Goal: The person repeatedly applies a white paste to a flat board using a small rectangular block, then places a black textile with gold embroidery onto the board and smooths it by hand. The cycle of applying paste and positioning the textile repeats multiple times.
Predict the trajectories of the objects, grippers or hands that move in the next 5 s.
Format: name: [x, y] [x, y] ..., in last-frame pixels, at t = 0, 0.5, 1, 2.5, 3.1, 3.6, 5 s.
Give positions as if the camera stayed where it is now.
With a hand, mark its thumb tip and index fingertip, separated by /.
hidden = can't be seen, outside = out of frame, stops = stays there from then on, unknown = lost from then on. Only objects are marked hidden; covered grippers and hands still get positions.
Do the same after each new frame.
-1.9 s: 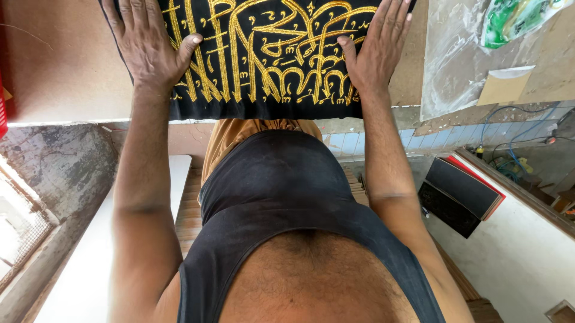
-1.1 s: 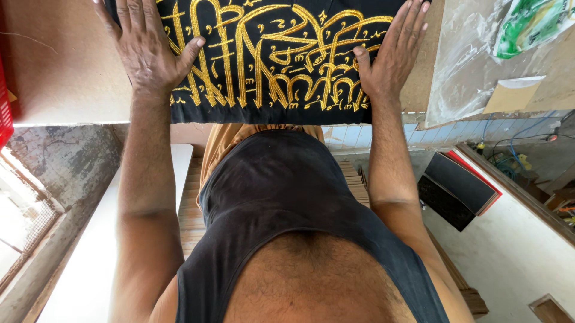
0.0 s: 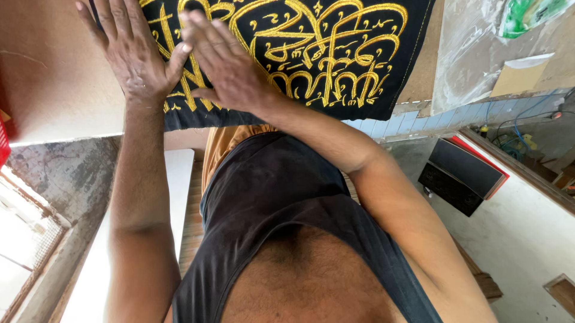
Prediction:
left hand: [190, 43]/outside [179, 40]/outside [200, 92]/[141, 47] [242, 127]/[189, 85] [241, 102]/[173, 60] [374, 138]/[362, 79] [85, 109]/[17, 85]
right hand: [193, 95]/[196, 32] [363, 24]/outside [356, 84]/[402, 50] [297, 140]/[315, 82] [388, 106]/[441, 81] [365, 73]/[413, 19] [291, 97]/[335, 56]

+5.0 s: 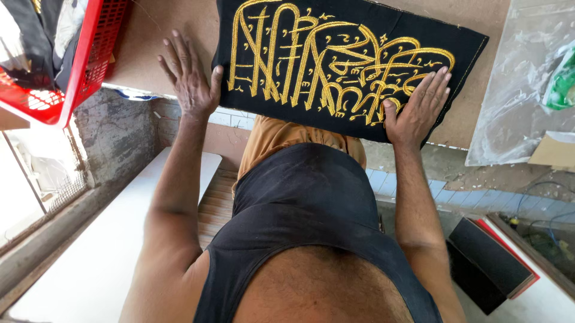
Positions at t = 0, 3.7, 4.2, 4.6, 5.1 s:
left hand: [220, 69]/[184, 38] [273, 83]/[248, 46] [274, 86]/[244, 49] [281, 86]/[246, 47] [265, 93]/[234, 52]

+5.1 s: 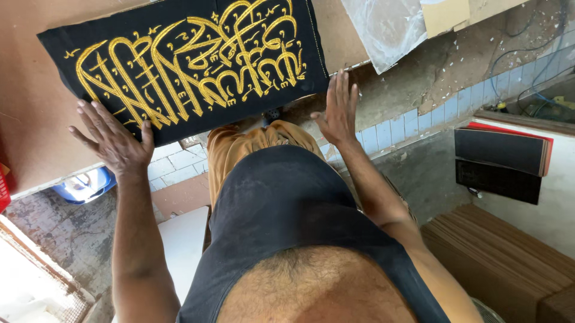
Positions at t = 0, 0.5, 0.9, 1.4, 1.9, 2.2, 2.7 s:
black textile panel with gold embroidery: [193, 67] [148, 94] [149, 89] outside outside outside outside
small tan rectangular spreader: [446, 14] [446, 14] [446, 14] [446, 14] [446, 14] [446, 14] [423, 13]
left hand: [142, 123]/[92, 105] [157, 148]/[166, 151] [156, 145]/[156, 142] outside unknown
right hand: [313, 114]/[339, 74] [404, 103]/[332, 75] [391, 115]/[341, 91] [345, 99]/[352, 88] [349, 120]/[349, 116] [362, 109]/[360, 106] [422, 28]/[433, 38]

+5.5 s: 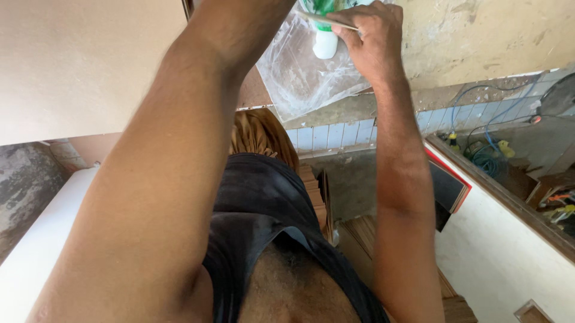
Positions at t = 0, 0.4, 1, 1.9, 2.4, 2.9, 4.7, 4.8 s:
small tan rectangular spreader: [329, 22] [309, 62] [235, 127] [29, 134] outside [39, 140] hidden [2, 98]
flat brown rectangular board: [76, 63] [76, 63] [54, 70] hidden hidden hidden [86, 30] [85, 26]
right hand: [338, 28]/[332, 15] [332, 70]/[328, 54] [266, 122]/[268, 108] [116, 138]/[105, 124] [14, 130]/[7, 120] [107, 135]/[115, 122] unknown

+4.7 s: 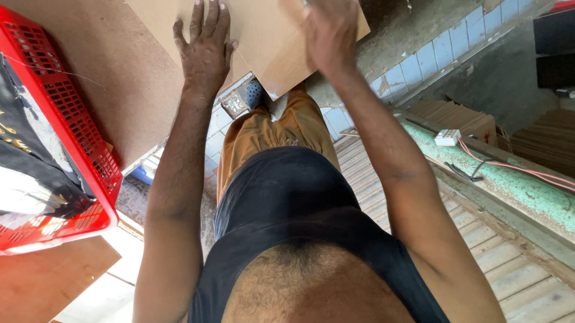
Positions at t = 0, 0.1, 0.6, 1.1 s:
small tan rectangular spreader: hidden [258, 67] [383, 53] outside
flat brown rectangular board: [256, 22] [256, 19] [248, 17] [251, 35]
left hand: [236, 42]/[223, 7] [235, 43]/[222, 7] [273, 102]/[252, 52] [213, 131]/[181, 109]

